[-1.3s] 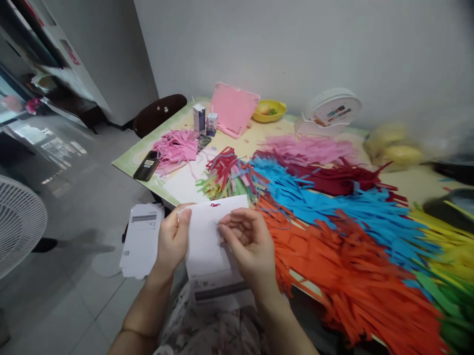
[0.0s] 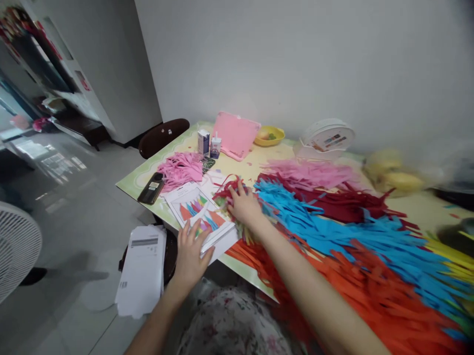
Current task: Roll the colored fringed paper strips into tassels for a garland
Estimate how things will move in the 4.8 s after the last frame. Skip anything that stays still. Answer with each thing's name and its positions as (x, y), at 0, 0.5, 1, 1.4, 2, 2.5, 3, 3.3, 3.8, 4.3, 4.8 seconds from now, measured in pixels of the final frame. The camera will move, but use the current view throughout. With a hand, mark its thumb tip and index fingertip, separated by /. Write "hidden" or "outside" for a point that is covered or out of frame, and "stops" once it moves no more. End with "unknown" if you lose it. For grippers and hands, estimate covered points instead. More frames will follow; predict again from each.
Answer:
white garland package with tassel picture: (200, 219) (200, 212) (201, 208) (201, 207) (210, 214) (220, 221) (224, 219) (226, 218) (225, 216) (234, 217) (243, 213)
bundle of multicolored paper tassels: (238, 205) (246, 213) (233, 268) (221, 251) (227, 263) (234, 277) (237, 276) (239, 276) (239, 273) (245, 273) (253, 271)
black smartphone: (152, 187) (152, 187) (152, 187) (152, 187) (152, 187) (155, 181) (131, 185) (136, 182) (149, 186) (174, 203) (182, 205)
left hand: (207, 244)/(208, 230) (204, 240)/(210, 229) (203, 239)/(212, 226) (204, 241)/(211, 227) (182, 209)/(179, 195) (153, 180)/(151, 179) (120, 187)/(135, 180) (128, 185)/(142, 179) (139, 189)/(152, 182) (178, 204)/(171, 194) (178, 203)/(177, 197)
right hand: (230, 200)/(231, 185) (259, 227)/(240, 202) (247, 268)/(222, 249) (226, 252)/(211, 238) unknown

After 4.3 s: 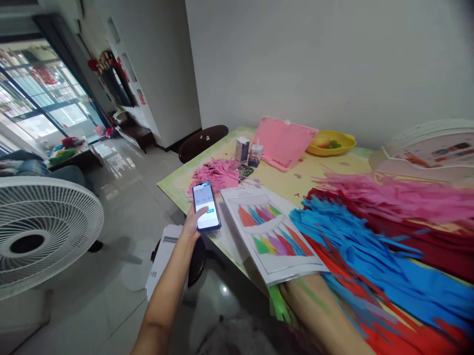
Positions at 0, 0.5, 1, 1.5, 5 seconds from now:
white garland package with tassel picture: (271, 233) (283, 231) (286, 232) (286, 233) (338, 293)
bundle of multicolored paper tassels: (279, 301) (290, 302) (292, 303) (293, 305) hidden
black smartphone: (206, 206) (213, 210) (219, 213) (217, 217) (179, 180)
left hand: (209, 208)/(203, 197) (209, 207)/(209, 201) (218, 211)/(214, 201) (210, 200)/(214, 204) (269, 233)/(280, 209)
right hand: (276, 258)/(262, 229) (283, 260)/(269, 231) (285, 264)/(270, 235) (288, 269)/(272, 238) (407, 328)/(392, 303)

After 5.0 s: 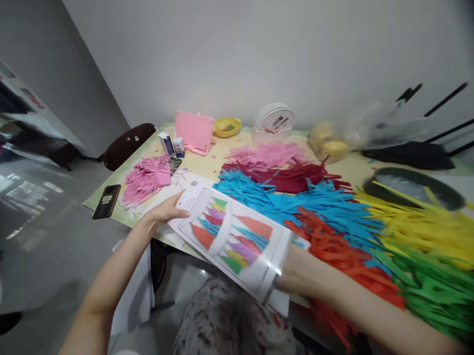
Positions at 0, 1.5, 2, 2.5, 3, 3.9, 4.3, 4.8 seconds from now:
white garland package with tassel picture: (231, 240) (260, 294) (257, 293) (256, 277) (253, 292) (256, 302) (255, 304) (257, 306)
left hand: (188, 217)/(195, 195) (249, 325)/(247, 284) (245, 293)/(237, 288) (231, 250)/(219, 227) (229, 244)/(226, 242) (230, 247)/(234, 247) (237, 250)/(236, 249) (243, 250)/(248, 253)
right hand: (256, 242)/(252, 230) (252, 297)/(275, 298) (292, 240)/(283, 220) (293, 255)/(295, 247) (291, 264)/(289, 263) (293, 269)/(282, 264) (285, 266)/(277, 265) (286, 265)/(274, 263)

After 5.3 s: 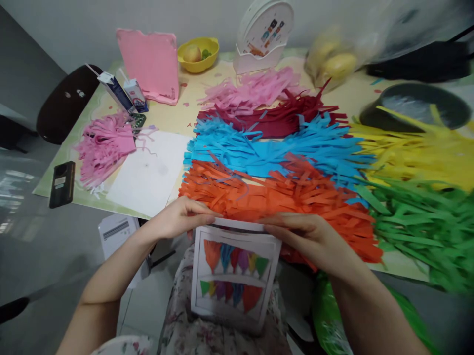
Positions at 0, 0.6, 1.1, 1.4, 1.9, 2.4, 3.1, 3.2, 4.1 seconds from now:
white garland package with tassel picture: (234, 274) (226, 271) (138, 275) (130, 277) (135, 269) (136, 273) (162, 306) (209, 314) (258, 314)
left hand: (215, 220)/(222, 222) (202, 229)/(213, 224) (117, 286)/(126, 269) (153, 252)/(158, 250) (160, 245)/(164, 244) (161, 244)/(165, 243) (190, 240)/(197, 226) (221, 234)/(227, 222) (243, 237)/(257, 230)
right hand: (264, 227)/(251, 227) (258, 239)/(245, 227) (179, 262)/(153, 250) (168, 203)/(163, 198) (160, 211)/(155, 210) (162, 211)/(156, 210) (207, 248)/(214, 230) (229, 246)/(235, 229) (264, 239)/(271, 223)

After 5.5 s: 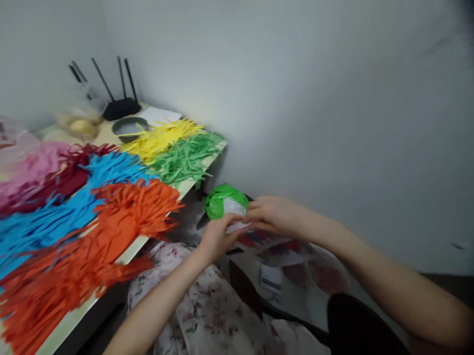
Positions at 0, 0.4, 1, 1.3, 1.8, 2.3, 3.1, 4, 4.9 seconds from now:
white garland package with tassel picture: (267, 240) (282, 321) hidden hidden hidden hidden hidden hidden hidden
orange fringed paper sheet: (100, 242) (100, 242) (100, 242) (112, 246) (114, 243) (91, 245) (28, 284) (28, 264) (16, 273)
left hand: (245, 232)/(245, 221) (207, 247)/(207, 228) (111, 280)/(107, 273) (122, 261)/(116, 258) (121, 253)/(121, 257) (39, 284)/(41, 278) outside/(6, 308) outside outside/(3, 286)
right hand: (245, 225)/(245, 227) (214, 239)/(213, 240) (132, 246)/(137, 248) (125, 242)/(131, 245) (127, 243)/(130, 243) (134, 256)/(118, 253) (44, 275)/(3, 283) (59, 231)/(41, 252) (49, 235)/(36, 272)

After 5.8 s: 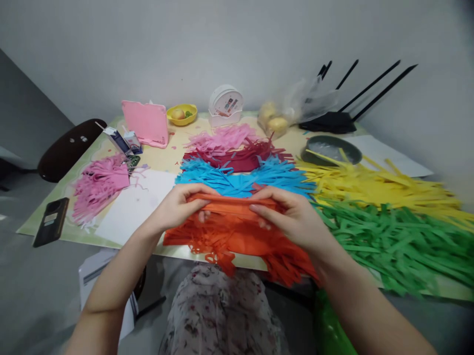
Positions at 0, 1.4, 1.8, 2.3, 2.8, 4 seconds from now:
orange fringed paper sheet: (228, 208) (233, 217) (231, 219) (231, 221) (235, 222) (228, 192)
left hand: (211, 203)/(217, 202) (217, 212)/(223, 211) (216, 215)/(210, 215) (217, 213)/(208, 212) (216, 217)/(222, 224) (226, 190)/(234, 188)
right hand: (249, 208)/(249, 208) (257, 216)/(245, 214) (253, 216)/(244, 213) (250, 214)/(250, 216) (254, 215)/(248, 218) (230, 194)/(225, 196)

